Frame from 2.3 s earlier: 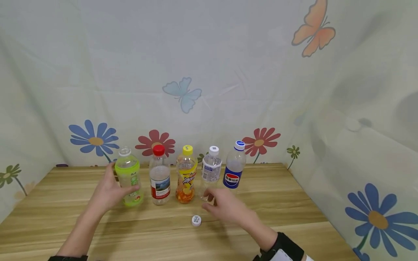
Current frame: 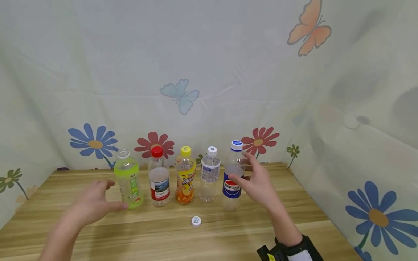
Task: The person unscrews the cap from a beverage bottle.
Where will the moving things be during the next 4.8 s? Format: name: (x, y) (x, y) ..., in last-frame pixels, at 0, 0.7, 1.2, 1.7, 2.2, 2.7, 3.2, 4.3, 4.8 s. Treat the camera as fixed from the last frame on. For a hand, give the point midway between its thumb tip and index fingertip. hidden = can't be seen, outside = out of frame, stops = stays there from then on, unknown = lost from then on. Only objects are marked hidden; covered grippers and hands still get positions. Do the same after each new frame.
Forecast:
Pepsi bottle: (233, 178) (218, 190) (205, 198) (193, 203) (185, 206) (184, 205) (180, 206) (176, 203) (175, 203)
blue and white Pepsi cap: (237, 145) (222, 153) (213, 162) (211, 170) (209, 176) (209, 176) (212, 182) (210, 188) (208, 188)
left hand: (128, 191) (135, 201) (157, 202) (180, 202) (189, 202) (191, 204) (187, 206) (182, 202) (182, 203)
right hand: (238, 163) (222, 172) (211, 180) (203, 185) (199, 189) (198, 188) (211, 178) (210, 185) (208, 186)

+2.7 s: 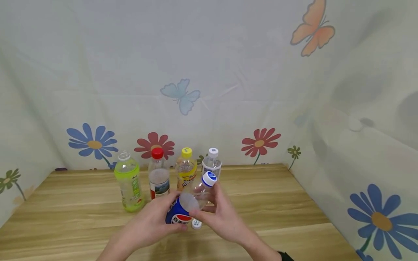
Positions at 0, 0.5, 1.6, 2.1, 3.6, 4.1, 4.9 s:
Pepsi bottle: (185, 207) (180, 208) (176, 205) stops
blue and white Pepsi cap: (210, 178) (213, 184) (211, 190) (209, 190) (206, 197) (207, 195) (210, 195)
left hand: (191, 206) (187, 208) (182, 204) (182, 205) (179, 210) stops
right hand: (199, 191) (212, 180) (211, 187) (209, 188) (207, 196) (207, 191) (210, 189)

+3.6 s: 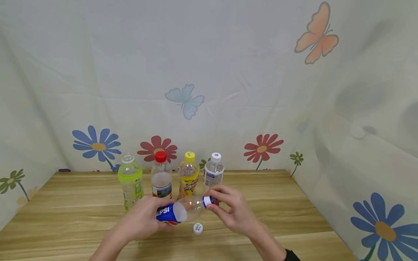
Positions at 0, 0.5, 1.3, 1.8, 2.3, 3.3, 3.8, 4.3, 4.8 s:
right hand: (209, 200) (209, 195) (213, 194) (211, 194) (210, 197) (210, 192) (210, 195) (210, 199) (211, 191)

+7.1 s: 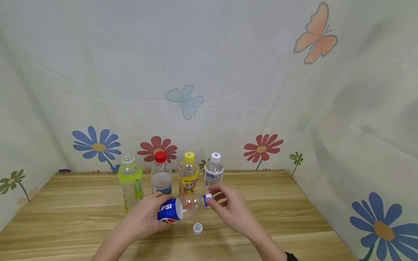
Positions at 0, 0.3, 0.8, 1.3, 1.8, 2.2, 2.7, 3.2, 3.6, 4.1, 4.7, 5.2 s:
Pepsi bottle: (172, 209) (173, 209) (172, 210) (171, 208) (169, 207) (171, 207) (170, 207) (171, 207) (171, 208) (172, 207) (178, 205) (184, 206)
blue and white Pepsi cap: (208, 199) (209, 199) (209, 199) (213, 198) (213, 208) (213, 217) (212, 224) (212, 225) stops
left hand: (178, 209) (178, 210) (178, 210) (176, 209) (175, 207) (176, 207) (176, 207) (177, 207) (177, 207) (177, 206) (183, 204) (190, 206)
right hand: (210, 194) (210, 194) (211, 196) (213, 196) (213, 206) (213, 216) (213, 223) (213, 224) (214, 225) (210, 217) (201, 206) (199, 200)

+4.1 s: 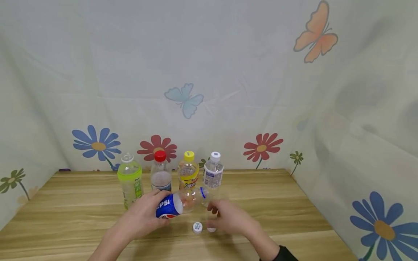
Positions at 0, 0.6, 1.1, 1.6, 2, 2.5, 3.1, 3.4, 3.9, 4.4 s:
Pepsi bottle: (172, 206) (178, 205) (184, 205) (188, 205) (190, 206) (192, 207) (210, 200) (223, 193) (237, 184) (239, 180)
left hand: (177, 206) (183, 203) (190, 205) (193, 205) (196, 206) (198, 209) (190, 201) (187, 196) (183, 190) (172, 178)
right hand: (210, 216) (201, 206) (199, 199) (199, 196) (201, 196) (200, 197) (215, 187) (227, 180) (240, 173) (244, 172)

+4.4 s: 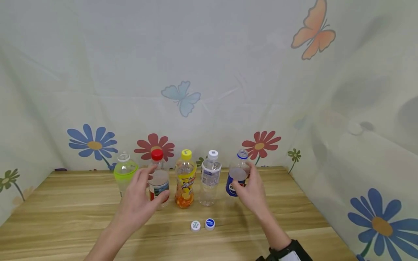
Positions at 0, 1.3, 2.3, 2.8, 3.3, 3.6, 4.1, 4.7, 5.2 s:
red-capped water bottle: (159, 181) (158, 180) (159, 179) (159, 183) (161, 189) (161, 195) (165, 206) (167, 216) (171, 218)
left hand: (169, 177) (162, 171) (164, 167) (164, 171) (170, 176) (174, 182) (182, 190) (191, 203) (196, 207)
right hand: (242, 170) (239, 166) (250, 158) (246, 160) (231, 168) (218, 178) (205, 190) (200, 194) (203, 197)

